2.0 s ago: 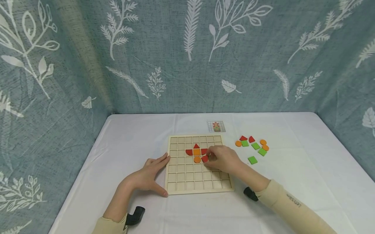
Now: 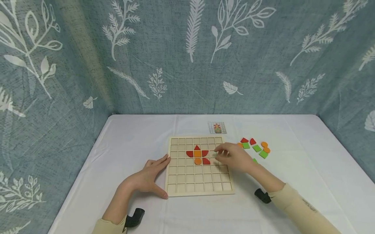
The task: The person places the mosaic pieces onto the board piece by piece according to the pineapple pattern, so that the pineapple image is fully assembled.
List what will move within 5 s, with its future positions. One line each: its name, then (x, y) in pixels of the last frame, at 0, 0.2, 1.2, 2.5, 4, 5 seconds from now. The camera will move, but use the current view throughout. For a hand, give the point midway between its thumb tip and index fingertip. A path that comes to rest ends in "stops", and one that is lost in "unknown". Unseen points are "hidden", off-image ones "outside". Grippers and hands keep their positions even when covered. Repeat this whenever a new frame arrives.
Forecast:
red quarter-circle tile: (244, 140) (244, 140) (244, 140) (243, 142) (238, 144) (232, 143)
green square tile: (246, 146) (246, 146) (246, 146) (243, 152) stops
right hand: (207, 154) (217, 149) (239, 141) (236, 144) (231, 145) (226, 143)

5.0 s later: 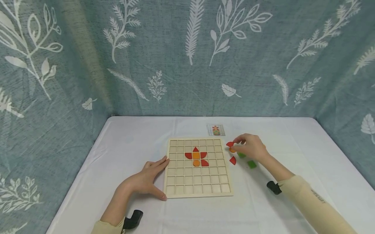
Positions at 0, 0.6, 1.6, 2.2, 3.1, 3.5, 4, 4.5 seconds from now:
red quarter-circle tile: (230, 144) (196, 159) (189, 164) stops
right hand: (224, 145) (191, 158) (183, 161) (189, 157) (239, 152) (244, 150) (256, 148) (255, 151)

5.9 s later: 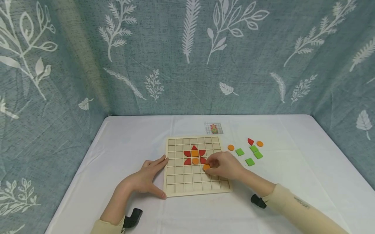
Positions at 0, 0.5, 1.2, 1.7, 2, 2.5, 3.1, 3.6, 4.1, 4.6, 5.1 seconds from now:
green square tile: (240, 152) (240, 152) (240, 152) (240, 152) (238, 151) (237, 149) (204, 160) (197, 168) stops
right hand: (199, 167) (200, 165) (235, 149) (232, 150) (232, 150) (231, 149) (200, 160) (192, 166) (192, 167) (213, 151) (224, 147)

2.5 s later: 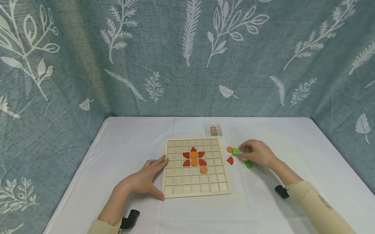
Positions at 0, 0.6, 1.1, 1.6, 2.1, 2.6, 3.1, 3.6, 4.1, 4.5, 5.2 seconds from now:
green square tile: (236, 151) (203, 162) (195, 169) stops
orange round tile: (230, 150) (230, 150) (230, 150) (230, 150) (230, 150) (230, 150) (229, 149) (222, 150) (194, 165) (187, 170) (187, 171)
right hand: (230, 151) (199, 161) (191, 168) (191, 169) (212, 153) (223, 149) (222, 149) (214, 151) (188, 165) (180, 169) (194, 162)

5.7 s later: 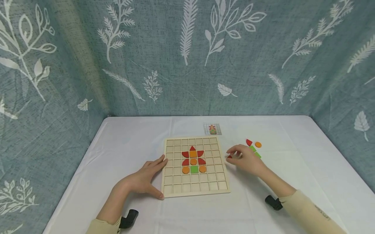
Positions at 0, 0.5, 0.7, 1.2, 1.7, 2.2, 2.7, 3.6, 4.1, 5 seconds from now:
green square tile: (253, 148) (253, 148) (253, 148) (251, 148) (242, 150) (209, 171) (204, 177) stops
orange round tile: (258, 144) (258, 144) (258, 144) (258, 144) (258, 144) (258, 144) (258, 144) (258, 144) (258, 145) (224, 155)
right hand: (219, 156) (244, 151) (245, 151) (244, 151) (236, 152) (206, 170) (199, 176) (246, 144) (249, 145) (215, 155)

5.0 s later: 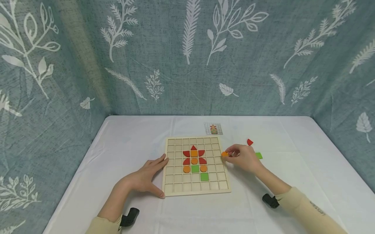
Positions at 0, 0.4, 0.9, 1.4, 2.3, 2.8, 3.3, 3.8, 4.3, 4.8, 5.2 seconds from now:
orange round tile: (225, 154) (204, 168) (196, 176) stops
green square tile: (249, 162) (249, 162) (249, 162) (249, 162) (249, 162) (248, 162) (243, 162) (219, 164) (192, 174) (187, 177) (187, 178)
right hand: (217, 154) (196, 168) (188, 175) (195, 170) (240, 161) (241, 161) (238, 162) (213, 164) (188, 173) (183, 176) (195, 165)

